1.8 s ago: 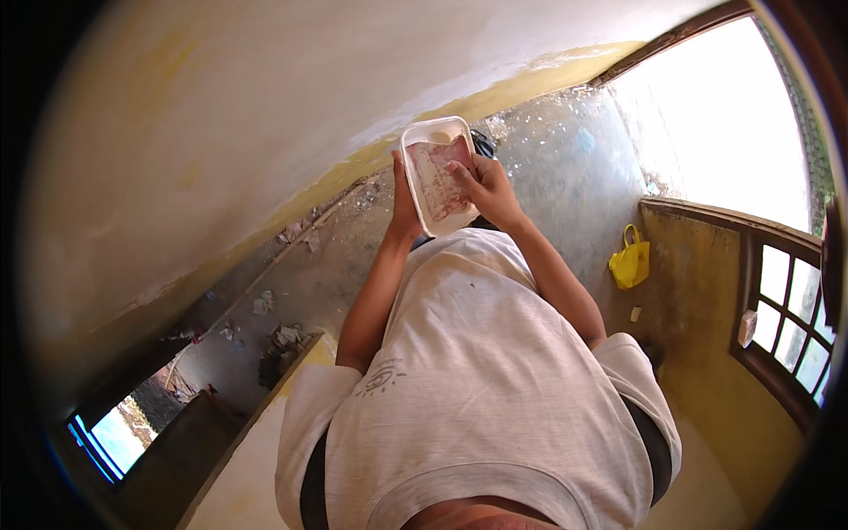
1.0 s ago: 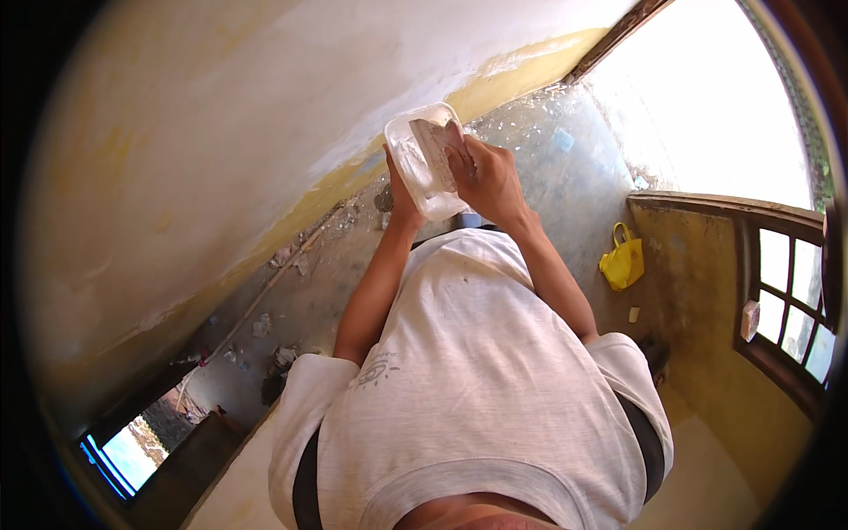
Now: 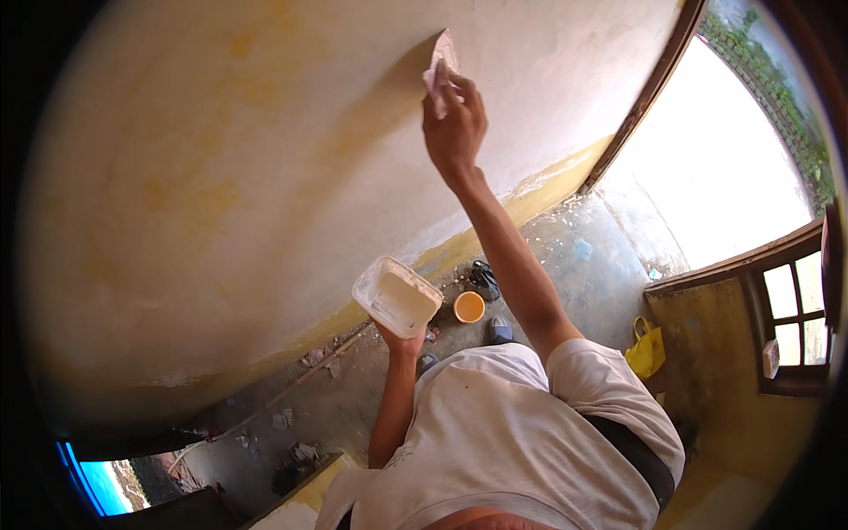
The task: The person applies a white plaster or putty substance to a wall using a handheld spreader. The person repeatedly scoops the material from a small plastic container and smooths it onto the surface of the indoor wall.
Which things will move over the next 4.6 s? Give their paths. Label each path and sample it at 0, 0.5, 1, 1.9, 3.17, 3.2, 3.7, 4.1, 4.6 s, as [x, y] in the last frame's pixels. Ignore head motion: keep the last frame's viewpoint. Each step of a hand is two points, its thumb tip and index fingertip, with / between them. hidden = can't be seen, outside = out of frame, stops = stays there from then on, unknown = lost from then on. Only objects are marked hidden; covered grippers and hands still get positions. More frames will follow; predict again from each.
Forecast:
white plastic putty container: [398, 297] [377, 294] [373, 291] [376, 299] [376, 299] [377, 301] [409, 309] [418, 306] [442, 313]
pink putty spreader: [441, 64] [493, 95] [408, 141] [406, 102] [334, 208] [347, 215] [420, 300] [422, 303] [447, 308]
left hand: [374, 302]/[388, 283] [355, 300]/[369, 282] [342, 290]/[358, 269] [344, 298]/[362, 280] [341, 298]/[363, 277] [339, 299]/[361, 278] [370, 297]/[411, 280] [383, 296]/[419, 281] [404, 314]/[438, 289]
right hand: [434, 95]/[442, 69] [494, 107]/[495, 102] [417, 164]/[416, 147] [402, 130]/[399, 112] [362, 219]/[358, 210] [365, 232]/[361, 225] [427, 298]/[433, 294] [427, 301]/[432, 297] [455, 304]/[467, 301]

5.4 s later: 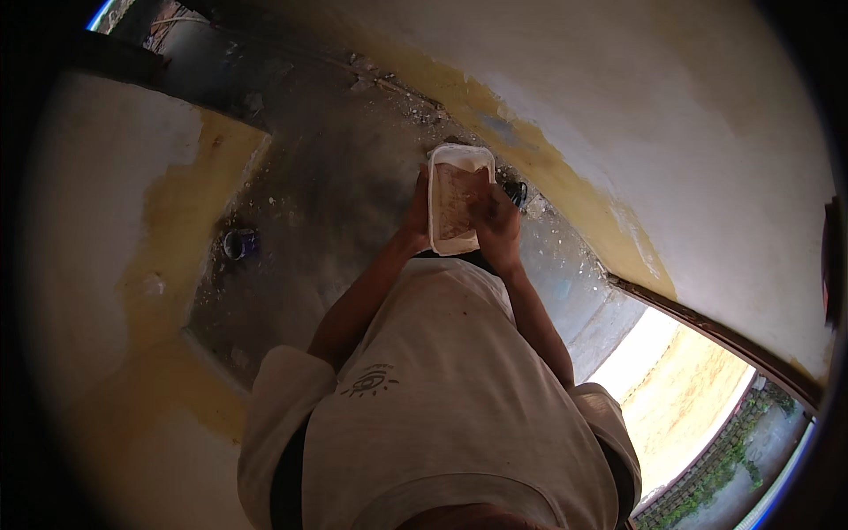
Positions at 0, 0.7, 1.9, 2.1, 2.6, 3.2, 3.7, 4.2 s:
white plastic putty container: [460, 199] [379, 229] [394, 240] [397, 243] [431, 230] [519, 184] [555, 170] [518, 109]
pink putty spreader: [461, 199] [368, 244] [380, 259] [390, 251] [480, 220] [582, 208] [631, 199] [646, 65]
left hand: [419, 165]/[469, 169] [332, 224]/[372, 198] [357, 227]/[392, 209] [352, 225]/[398, 210] [397, 209]/[442, 199] [508, 165]/[536, 167] [545, 142]/[566, 153] [507, 75]/[529, 94]
right hand: [472, 200]/[476, 194] [381, 237]/[371, 218] [392, 259]/[388, 235] [403, 248]/[404, 229] [489, 228]/[490, 222] [587, 224]/[579, 223] [625, 213]/[619, 215] [622, 59]/[650, 60]

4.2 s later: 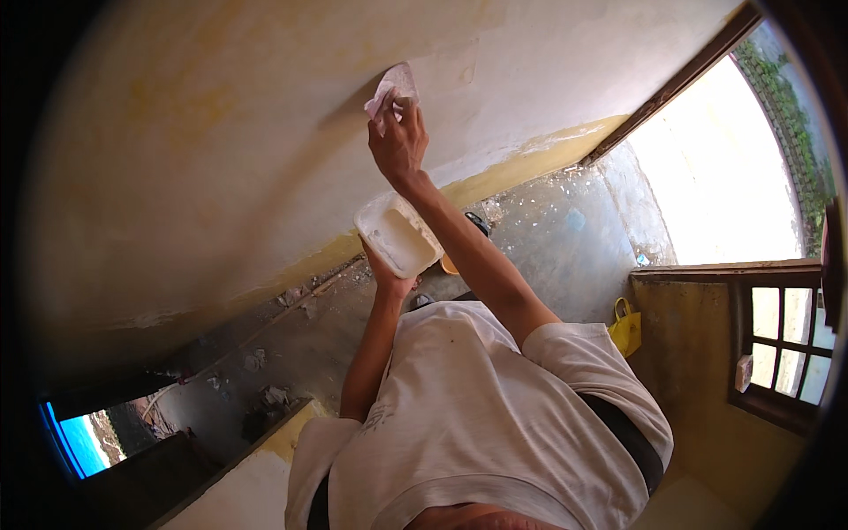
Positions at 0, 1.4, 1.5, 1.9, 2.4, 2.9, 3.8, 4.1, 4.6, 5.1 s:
white plastic putty container: [399, 236] [373, 246] [372, 246] [379, 257] [379, 255] [402, 218] [356, 245] [354, 246] [361, 243] [356, 248]
pink putty spreader: [392, 93] [359, 262] [358, 260] [379, 258] [401, 248] [464, 138] [427, 87] [413, 134] [354, 130] [428, 83]
left hand: [363, 233]/[387, 215] [336, 248]/[371, 232] [335, 248]/[371, 231] [338, 247]/[381, 228] [343, 242]/[391, 223] [358, 211]/[392, 192] [321, 244]/[343, 225] [323, 242]/[344, 225] [332, 238]/[354, 222] [327, 244]/[347, 228]
right hand: [380, 117]/[387, 87] [368, 264]/[368, 251] [367, 262]/[365, 250] [385, 249]/[388, 251] [418, 239]/[409, 235] [473, 140]/[477, 136] [410, 98]/[422, 89] [418, 146]/[417, 151] [365, 143]/[364, 124] [417, 108]/[424, 85]

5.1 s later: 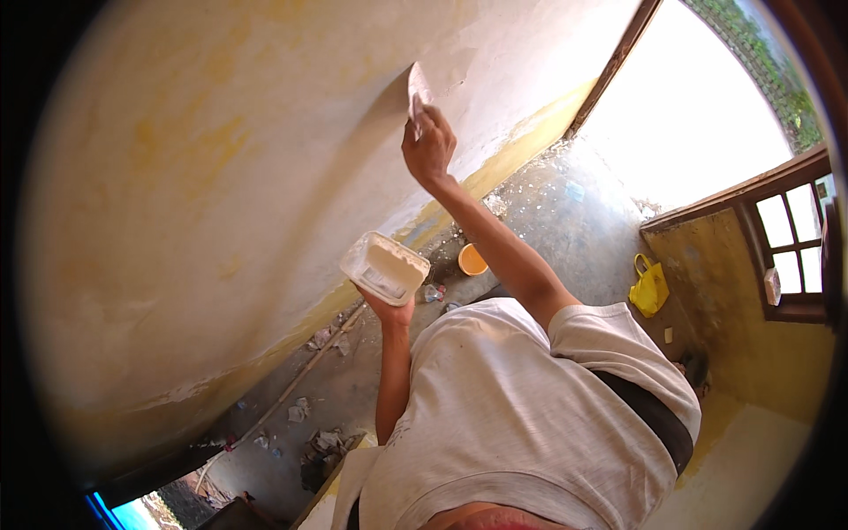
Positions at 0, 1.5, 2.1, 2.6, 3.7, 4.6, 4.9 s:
pink putty spreader: [419, 93] [464, 50] [433, 112] [457, 86] [345, 161] [483, 94] [370, 96]
left hand: [356, 271]/[371, 251] [356, 276]/[372, 255] [357, 278]/[372, 257] [358, 279]/[371, 258] [351, 282]/[365, 259] [360, 282]/[374, 260] [353, 288]/[367, 265]
right hand: [414, 118]/[416, 94] [469, 34]/[463, 44] [426, 119]/[431, 114] [445, 106]/[449, 95] [366, 183]/[360, 150] [491, 96]/[491, 91] [360, 130]/[368, 94]

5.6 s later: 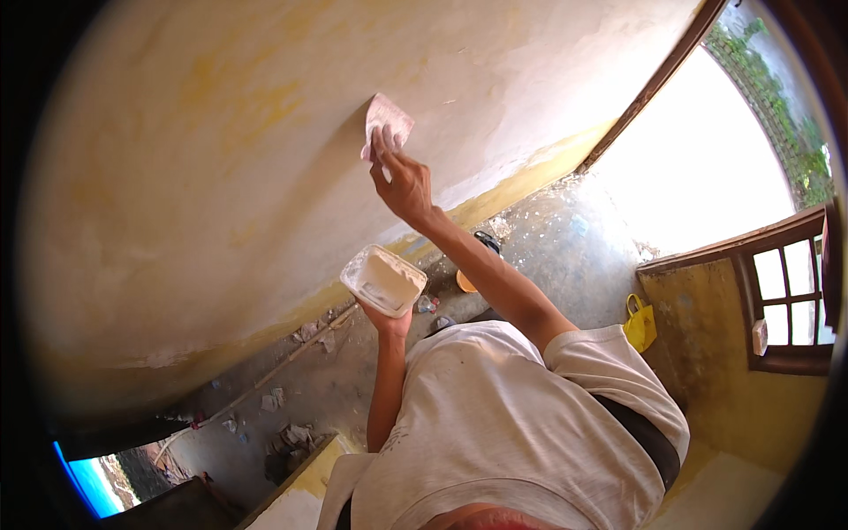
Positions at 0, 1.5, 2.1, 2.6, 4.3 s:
pink putty spreader: [387, 126] [409, 148] [366, 152] [467, 113] [433, 198]
right hand: [380, 156]/[376, 126] [422, 167]/[424, 141] [386, 183]/[382, 155] [457, 132]/[467, 114] [443, 214]/[442, 200]

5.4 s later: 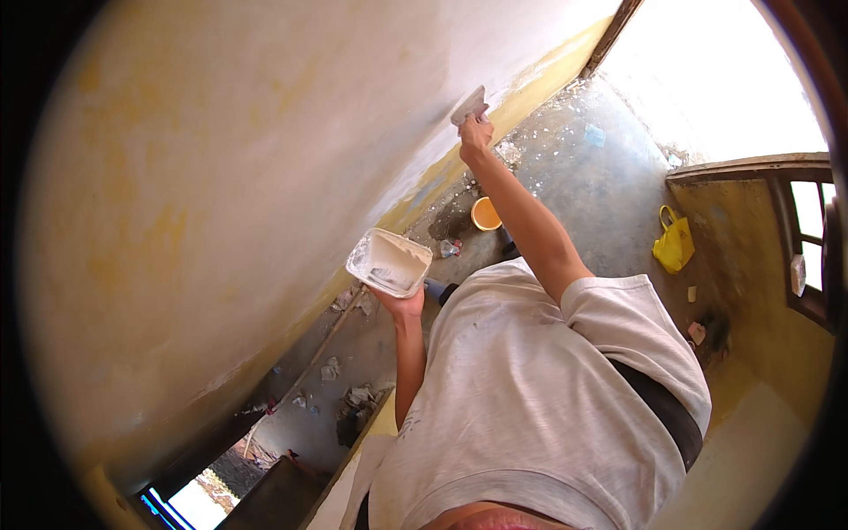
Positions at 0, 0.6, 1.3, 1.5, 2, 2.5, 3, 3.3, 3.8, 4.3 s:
pink putty spreader: [469, 106] [495, 95] [488, 84] [405, 98] [470, 46] [452, 98] [306, 201] [491, 10] [315, 195] [394, 33]
left hand: [363, 271]/[379, 247] [359, 274]/[374, 252] [357, 272]/[371, 248] [359, 269]/[375, 246] [360, 266]/[374, 242] [351, 274]/[363, 249] [352, 276]/[364, 249] [357, 270]/[368, 244] stops
right hand: [456, 117]/[455, 110] [490, 114]/[486, 108] [486, 104]/[485, 100] [404, 127]/[405, 105] [458, 66]/[467, 47] [467, 118]/[466, 107] [342, 213]/[313, 191] [497, 32]/[502, 16] [353, 206]/[327, 185] [401, 76]/[390, 42]

